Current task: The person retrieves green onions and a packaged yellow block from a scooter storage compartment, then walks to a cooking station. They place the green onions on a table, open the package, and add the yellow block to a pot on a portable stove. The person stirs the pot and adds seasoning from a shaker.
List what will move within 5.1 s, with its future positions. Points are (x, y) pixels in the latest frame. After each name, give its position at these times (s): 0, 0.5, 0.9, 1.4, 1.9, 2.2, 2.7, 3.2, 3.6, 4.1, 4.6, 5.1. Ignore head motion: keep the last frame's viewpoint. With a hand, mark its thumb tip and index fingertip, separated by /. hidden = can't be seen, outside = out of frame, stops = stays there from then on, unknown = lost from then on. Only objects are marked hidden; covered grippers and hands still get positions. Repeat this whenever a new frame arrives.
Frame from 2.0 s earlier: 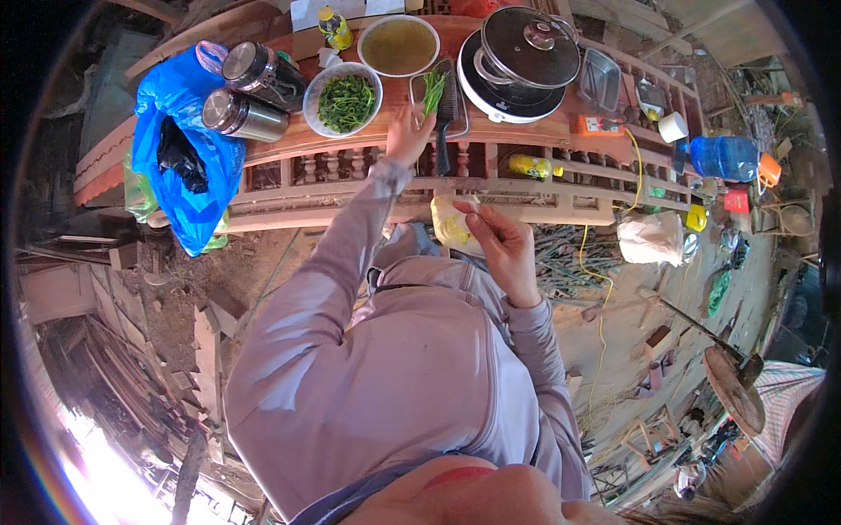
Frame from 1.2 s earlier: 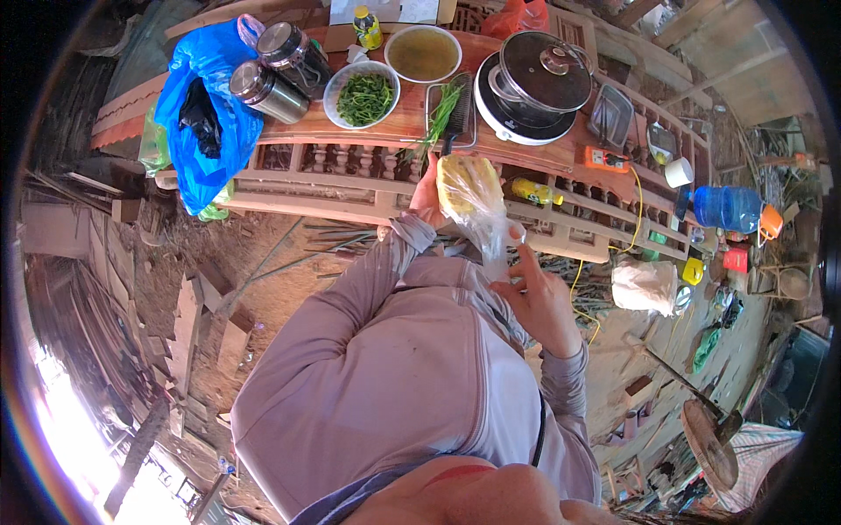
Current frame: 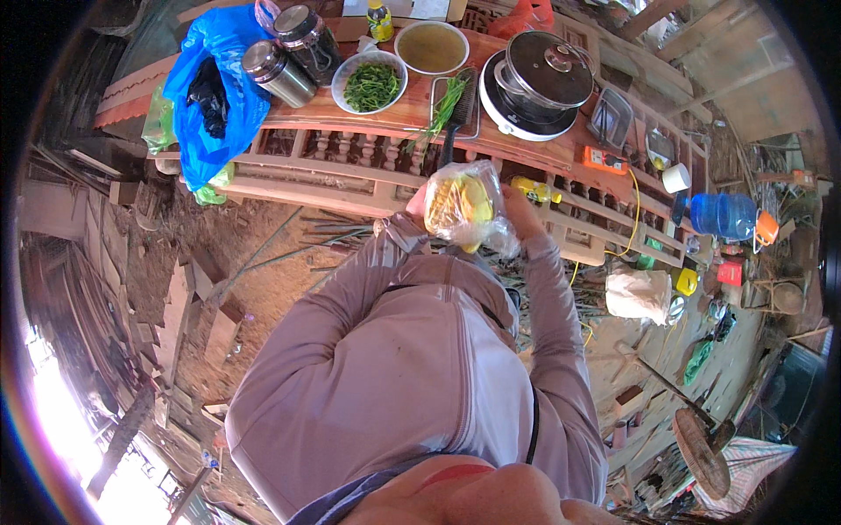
yellow tofu blocks in clear plastic bag: (460, 203) (449, 171) (447, 160) (445, 166) (462, 168) (418, 150) (370, 197) (341, 218) (328, 215) (300, 220) (287, 224) (314, 194)
glass pot lid: (549, 70) (549, 70) (549, 70) (549, 70) (549, 70) (549, 70) (548, 69) (576, 50) (586, 46) (452, 49) (377, 73) (385, 68)
left hand: (445, 186)/(466, 177) (419, 146)/(453, 139) (415, 143)/(450, 132) (408, 152)/(447, 142) (411, 155)/(460, 144) (373, 145)/(412, 118) (328, 181)/(361, 153) (298, 207)/(328, 177) (288, 208)/(313, 177) (267, 217)/(287, 186) (263, 204)/(284, 187) (279, 181)/(312, 155)
right hand: (481, 194)/(481, 196) (485, 197)/(493, 175) (438, 237)/(448, 219) (438, 215)/(439, 202) (385, 236)/(367, 207) (430, 261)/(415, 239) (552, 63)/(569, 48) (587, 43)/(595, 34) (602, 41)/(606, 42) (459, 42)/(456, 24) (382, 71)/(382, 63) (408, 107)/(414, 80)

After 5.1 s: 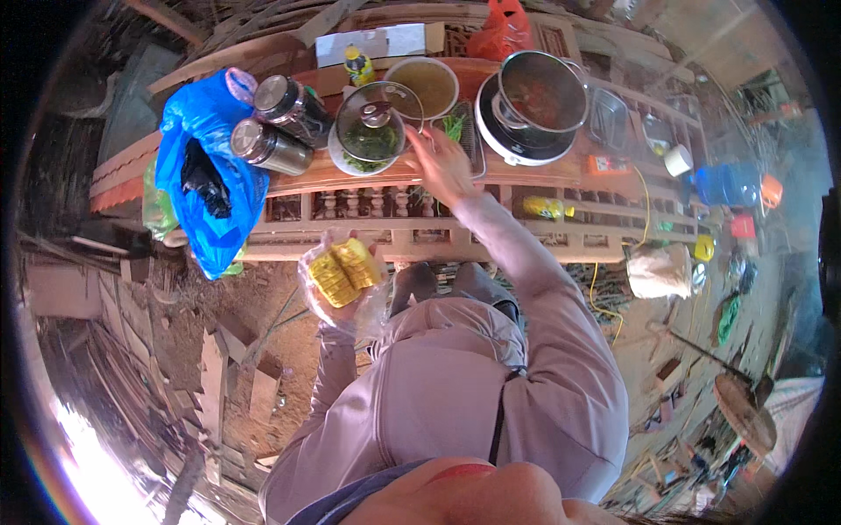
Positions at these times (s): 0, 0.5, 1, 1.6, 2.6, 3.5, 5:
yellow tofu blocks in clear plastic bag: (343, 272) (401, 281) (448, 281) (421, 264) (418, 268) stops
pair of black chopsticks: (599, 122) (599, 122) (629, 107) (561, 91) (549, 83) (556, 106) (537, 94)
left hand: (304, 265)/(331, 233) (372, 269)/(396, 246) (409, 270)/(437, 239) (382, 246)/(412, 219) (377, 255)/(407, 224) (380, 252)/(411, 224) (383, 253)/(415, 225)
right hand: (413, 162)/(413, 134) (604, 141)/(613, 139) (630, 107)/(629, 110) (563, 79)/(569, 86) (551, 68)/(553, 69) (566, 89)/(567, 91) (545, 81)/(546, 82)

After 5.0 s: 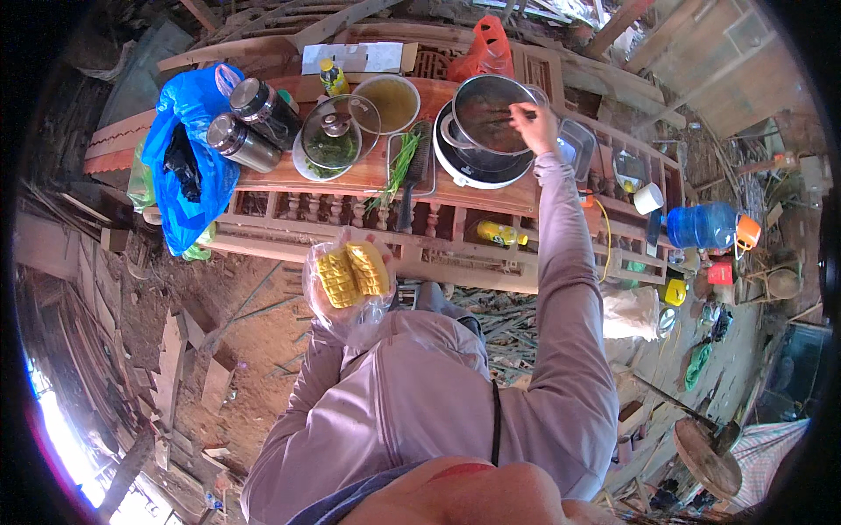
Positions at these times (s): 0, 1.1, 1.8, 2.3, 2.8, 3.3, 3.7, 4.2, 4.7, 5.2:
pair of black chopsticks: (499, 119) (526, 122) (506, 130) (504, 132) (498, 124) (494, 116) (514, 112) (510, 112) (509, 127) (499, 107)
right hand: (508, 107)/(510, 108) (531, 112)/(534, 114) (511, 125)/(512, 125) (515, 128)/(516, 129) (503, 122)/(504, 122) (499, 118)/(500, 117) (517, 107)/(521, 107) (513, 111)/(517, 109) (521, 121)/(525, 124) (496, 103)/(498, 99)

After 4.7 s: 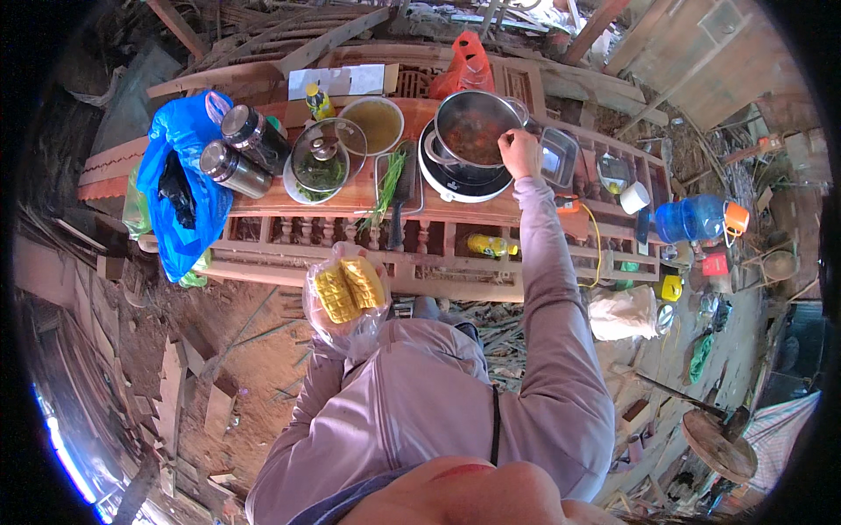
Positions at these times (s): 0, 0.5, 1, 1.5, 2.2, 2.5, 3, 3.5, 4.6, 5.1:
yellow tofu blocks in clear plastic bag: (348, 290) (350, 294) (343, 294) (345, 286) (353, 288) (367, 286) (376, 288) (367, 302) (317, 251) (326, 230)
pair of black chopsticks: (491, 140) (481, 122) (496, 139) (489, 147) (517, 175) (564, 370) (586, 175) (542, 166) stops
black-handled kitchen knife: (401, 194) (401, 194) (401, 194) (401, 194) (401, 194) (401, 194) (401, 194) (401, 194) (418, 198) (352, 245)
left hand: (317, 266)/(344, 244) (318, 273)/(344, 250) (312, 276)/(335, 254) (315, 261)/(341, 244) (332, 263)/(359, 249) (345, 267)/(370, 255) (348, 268)/(379, 253) (334, 282)/(358, 263) (288, 236)/(316, 214) (292, 219)/(327, 200)
right hand: (502, 134)/(506, 136) (477, 117)/(479, 114) (499, 137)/(502, 137) (498, 144)/(503, 145) (570, 178)/(553, 179) (604, 253)/(580, 275) (598, 195)/(593, 190) (553, 195)/(562, 171) (422, 244)/(438, 220) (407, 309)/(405, 276)

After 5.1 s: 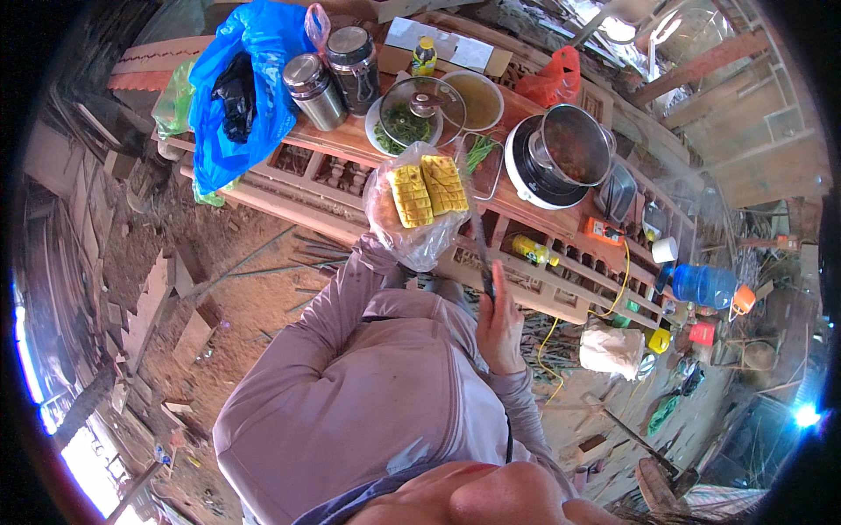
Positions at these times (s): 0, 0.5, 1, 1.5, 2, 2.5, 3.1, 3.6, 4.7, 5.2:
yellow tofu blocks in clear plastic bag: (426, 190) (427, 192) (418, 184) (413, 181) (403, 180) (399, 178) (407, 186) (411, 188) (413, 182) (413, 180)
black-handled kitchen knife: (474, 218) (446, 209) (437, 194) (429, 178) (423, 174) (417, 167) (423, 184) (425, 182) (406, 209) (405, 200)
left hand: (391, 167)/(436, 161) (383, 169)/(430, 161) (370, 163)/(411, 152) (364, 163)/(401, 151) (361, 161)/(386, 154) (355, 160)/(374, 154) (370, 161)/(406, 153) (368, 177)/(398, 163) (376, 152)/(430, 144) (371, 148)/(425, 141)
right hand: (486, 294)/(500, 262) (470, 298)/(472, 260) (459, 278)/(459, 240) (450, 267)/(450, 226) (445, 265)/(444, 227) (441, 255)/(440, 215) (443, 263)/(443, 225) (445, 259)/(446, 221) (439, 292)/(437, 257) (430, 284)/(431, 248)

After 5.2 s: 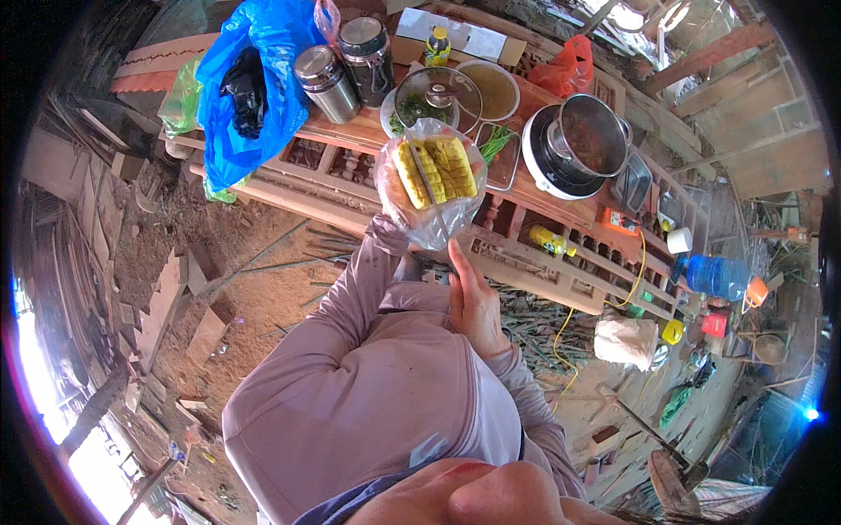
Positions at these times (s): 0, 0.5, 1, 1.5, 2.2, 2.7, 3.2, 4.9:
yellow tofu blocks in clear plastic bag: (434, 172) (433, 165) (440, 166) (456, 158) (450, 156) (467, 162) (504, 190) (566, 132)
black-handled kitchen knife: (430, 193) (424, 181) (423, 174) (447, 167) (437, 183) (529, 175) (534, 212) (592, 154)
left hand: (390, 140)/(445, 133) (380, 132)/(420, 122) (390, 133)/(445, 125) (448, 154)/(458, 137) (407, 125)/(443, 128) (446, 124)/(488, 140) (506, 150)/(530, 171) (568, 100)/(580, 118)
right hand: (453, 278)/(454, 241) (443, 261)/(445, 222) (451, 261)/(450, 222) (455, 256)/(458, 220) (435, 242)/(445, 210) (513, 259)/(527, 228) (563, 295)/(566, 264) (590, 204)/(604, 177)

